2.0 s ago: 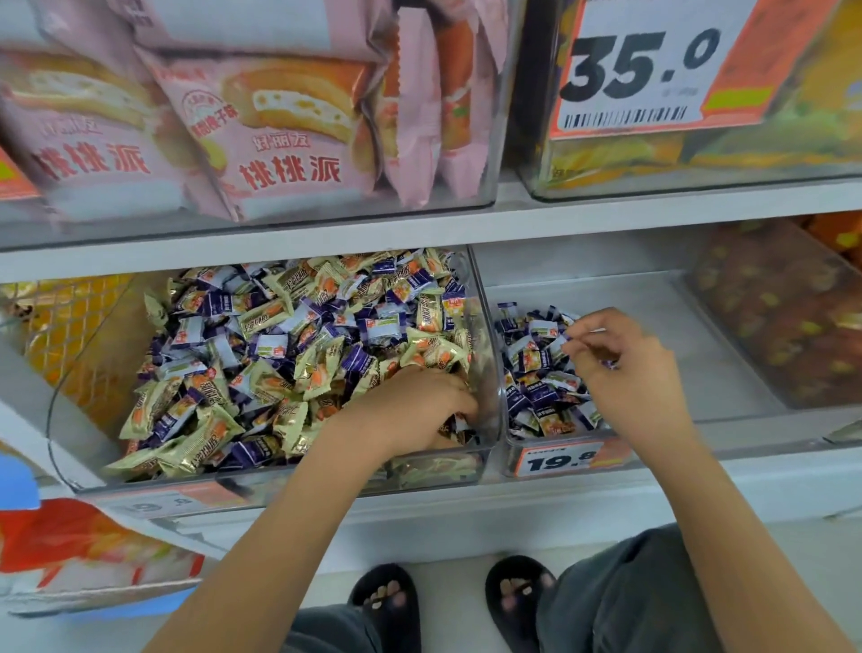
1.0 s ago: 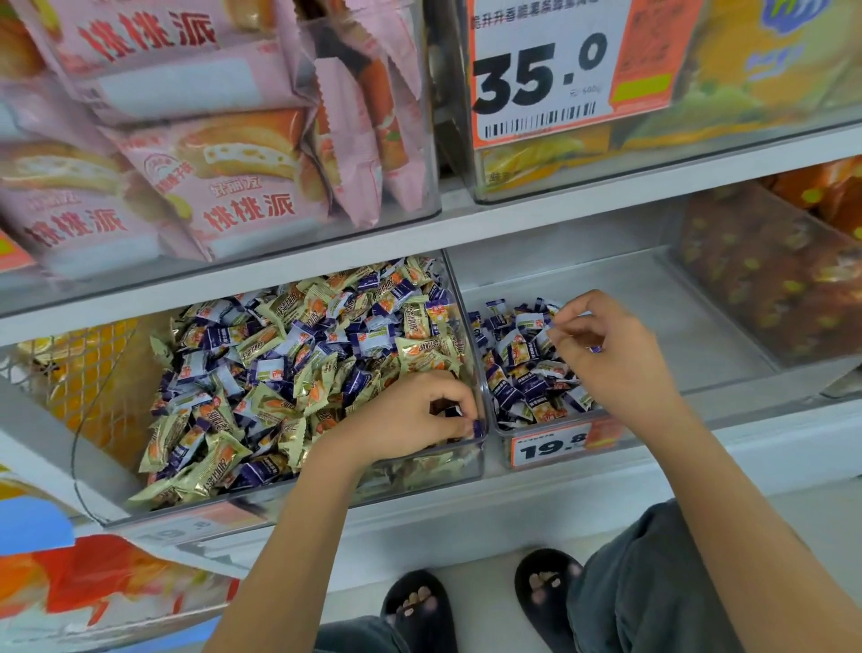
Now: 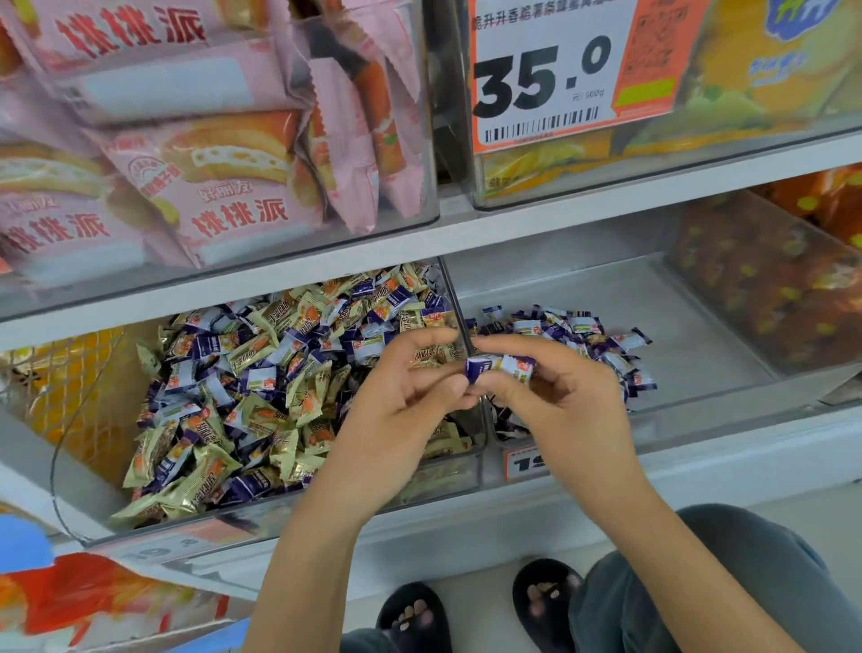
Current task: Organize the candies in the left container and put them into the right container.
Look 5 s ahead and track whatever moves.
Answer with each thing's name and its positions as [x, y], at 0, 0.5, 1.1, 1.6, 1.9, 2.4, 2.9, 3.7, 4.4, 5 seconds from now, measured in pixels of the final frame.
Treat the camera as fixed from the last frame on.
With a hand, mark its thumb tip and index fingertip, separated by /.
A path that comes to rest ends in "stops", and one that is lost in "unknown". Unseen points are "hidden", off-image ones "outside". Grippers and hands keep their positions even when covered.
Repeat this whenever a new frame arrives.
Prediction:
gold wrapped candy: hidden hidden hidden [459, 450] [461, 443] [431, 414] [384, 390] [376, 381] [357, 370] [347, 369]
left hand: [462, 373]/[463, 331] [466, 451]/[480, 438] [397, 430]/[403, 431] [428, 431]/[477, 417] [445, 433]/[475, 419] [428, 435]/[406, 424] [383, 417]/[388, 391] [375, 407]/[375, 381] [370, 396]/[365, 392] [356, 383]/[341, 393]
right hand: [477, 374]/[475, 338] [535, 350]/[502, 337] [527, 362]/[504, 343] [516, 362]/[496, 345] [509, 364]/[489, 347] [531, 360]/[505, 347] [426, 426]/[396, 450] [461, 459]/[424, 429] [393, 400]/[386, 389] [546, 306]/[519, 288]

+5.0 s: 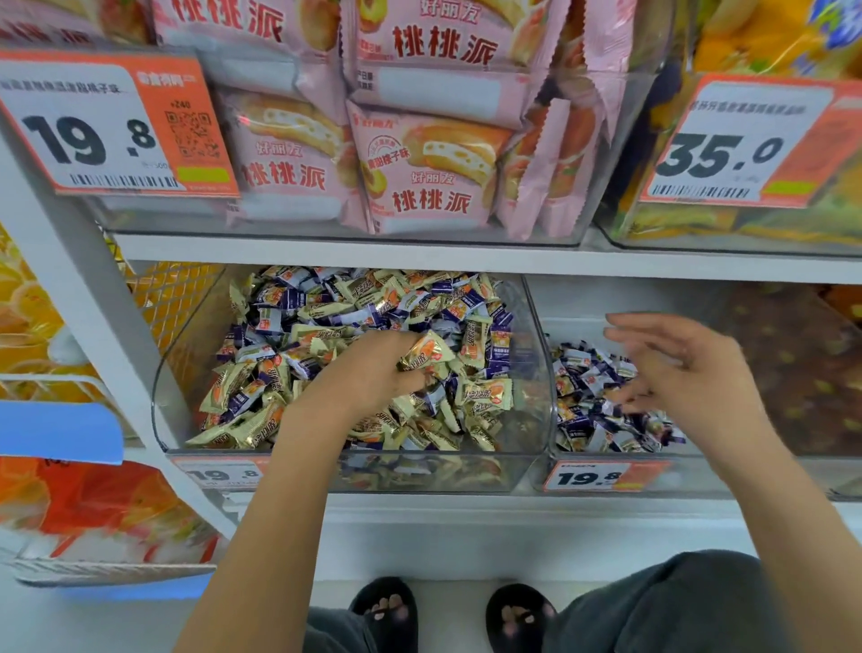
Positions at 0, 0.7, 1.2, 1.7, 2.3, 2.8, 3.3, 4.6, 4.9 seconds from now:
gold wrapped candy: [427, 353] [417, 346] [416, 347] [411, 341] [404, 337] [404, 338] stops
purple and white wrapped candy: hidden [438, 397] [659, 387] hidden hidden hidden hidden hidden hidden
gold wrapped candy: hidden hidden hidden hidden hidden [549, 350] [486, 401] stops
left hand: [427, 368]/[415, 374] [415, 363]/[403, 347] [421, 365]/[391, 368] [429, 357]/[395, 360] [423, 350]/[394, 353] [423, 351]/[396, 360] [424, 350]/[391, 358] [421, 355]/[390, 345] [420, 352]/[391, 342]
right hand: [627, 341]/[607, 319] [434, 414]/[420, 396] [619, 368]/[617, 358] [435, 422]/[418, 404] [405, 446]/[406, 435] [583, 349]/[581, 343] [587, 339]/[593, 332] [503, 358]/[503, 370] [561, 340]/[557, 345]

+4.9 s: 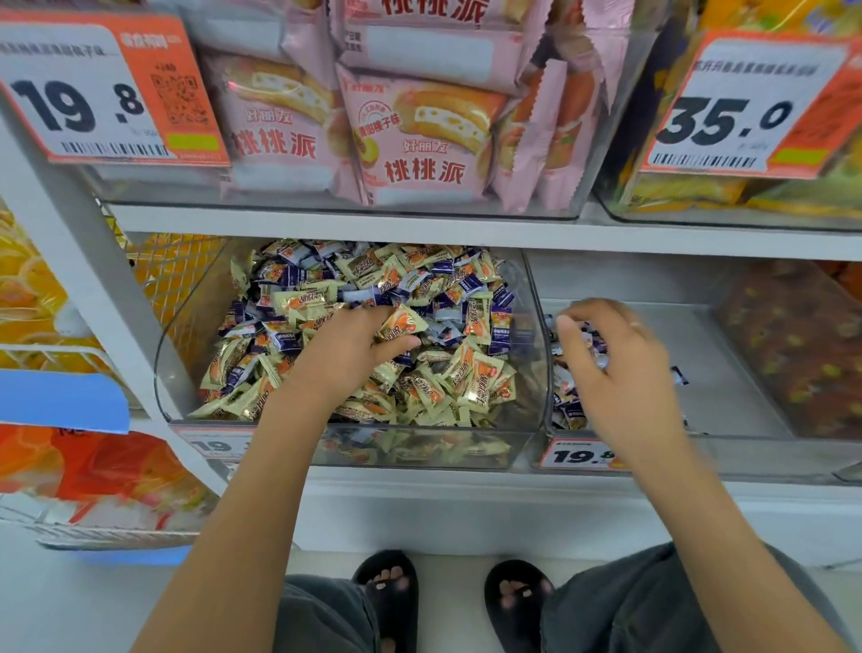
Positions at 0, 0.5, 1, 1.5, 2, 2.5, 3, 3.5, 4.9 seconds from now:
gold wrapped candy: [401, 322] [400, 323] [407, 337] [407, 348] [419, 382] hidden hidden hidden hidden
bunch of purple wrapped candies: hidden hidden hidden hidden hidden [420, 321] [465, 306] hidden hidden
left hand: [418, 330]/[390, 320] [416, 334]/[380, 340] [418, 357]/[418, 314] [413, 361]/[421, 319] [443, 408]/[446, 376] [393, 316]/[404, 308] [405, 321]/[417, 300] [379, 344]/[386, 296] [362, 335]/[366, 328]
right hand: [558, 318]/[555, 324] [360, 405]/[356, 392] [418, 340]/[421, 336] [381, 437]/[384, 418] [524, 321]/[521, 304] [417, 335]/[424, 297] [454, 294]/[460, 274] [561, 335]/[563, 288] [420, 285]/[418, 293]

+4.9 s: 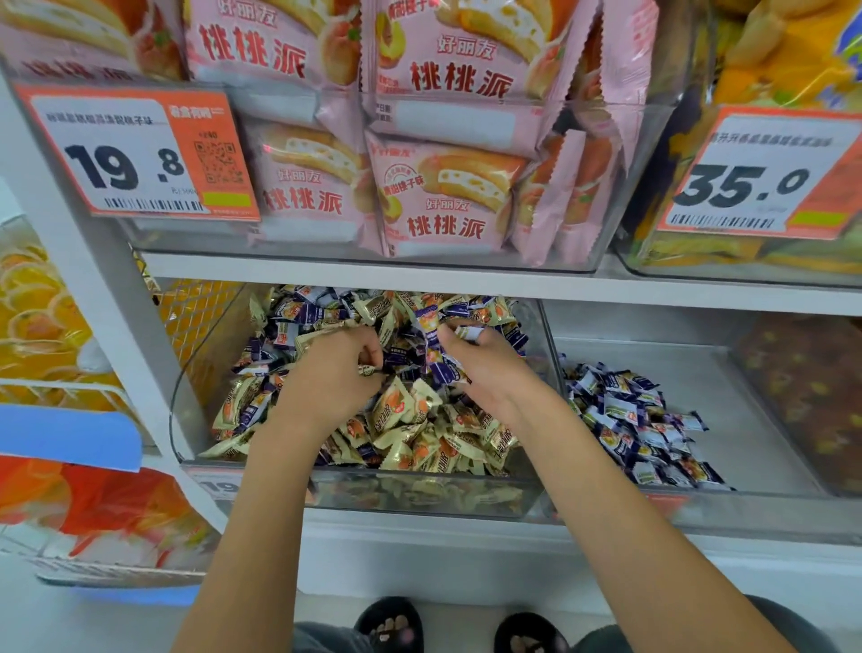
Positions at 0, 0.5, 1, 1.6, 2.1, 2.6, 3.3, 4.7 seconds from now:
bunch of purple wrapped candies: [440, 345] [597, 352] hidden hidden hidden hidden hidden hidden
left hand: [375, 374]/[380, 368] [420, 363]/[417, 364] [430, 372]/[431, 372] [429, 382]/[432, 384] [397, 376]/[413, 367] [385, 375]/[391, 325] [387, 379]/[388, 319] [460, 392]/[482, 358]
right hand: [435, 326]/[432, 333] [592, 325]/[586, 338] [565, 447]/[542, 389] [575, 414]/[579, 370] [420, 346]/[410, 312] [446, 325]/[436, 325] [378, 367]/[403, 328] [636, 366]/[631, 352]

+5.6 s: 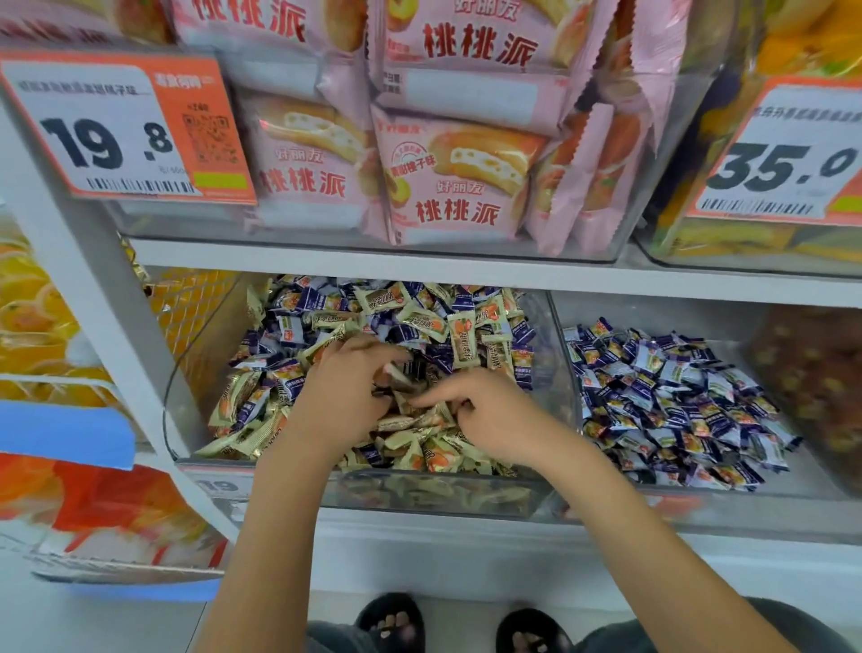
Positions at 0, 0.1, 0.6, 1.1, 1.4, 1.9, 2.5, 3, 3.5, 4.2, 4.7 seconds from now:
purple and white wrapped candy: hidden hidden hidden hidden hidden hidden hidden hidden [517, 336] [526, 327] [615, 351]
left hand: [384, 395]/[408, 348] [387, 391]/[412, 373] [421, 377]/[442, 374] [457, 393]/[458, 367] [492, 399]/[525, 353] [425, 408]/[453, 389] [483, 392]/[496, 311] [514, 390]/[497, 325] [550, 346]/[508, 309] [558, 342]/[529, 363] [671, 358]/[642, 340]
right hand: [459, 404]/[404, 398] [462, 402]/[414, 408] [503, 404]/[499, 334] [646, 366]/[639, 352] [655, 380]/[640, 355] [661, 383]/[645, 355] [581, 331]/[569, 317] [610, 342]/[604, 328] [592, 333]/[587, 307] [639, 329]/[609, 338] [659, 327]/[648, 310]

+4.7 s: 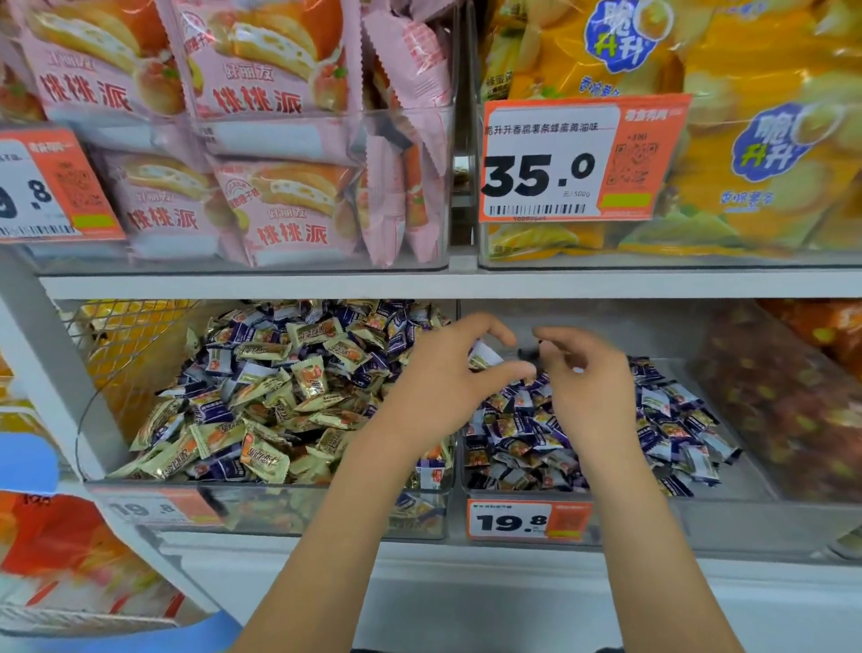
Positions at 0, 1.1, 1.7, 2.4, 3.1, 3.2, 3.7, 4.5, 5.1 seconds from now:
bunch of purple wrapped candies: hidden hidden hidden hidden [404, 408] [409, 412] [416, 396] [445, 341] hidden
left hand: [535, 359]/[516, 346] [447, 472]/[439, 441] [444, 480]/[438, 497] [414, 376]/[437, 362] [412, 423]/[426, 393] [415, 432]/[433, 395] [431, 402]/[429, 395] [453, 368]/[447, 308] [360, 353]/[367, 325]
right hand: [542, 334]/[533, 320] [558, 350]/[530, 338] [544, 353]/[516, 342] [572, 354]/[543, 345] [554, 359]/[525, 354] [551, 361]/[522, 356] [538, 362]/[510, 357] [433, 353]/[432, 311] [520, 386]/[510, 364]

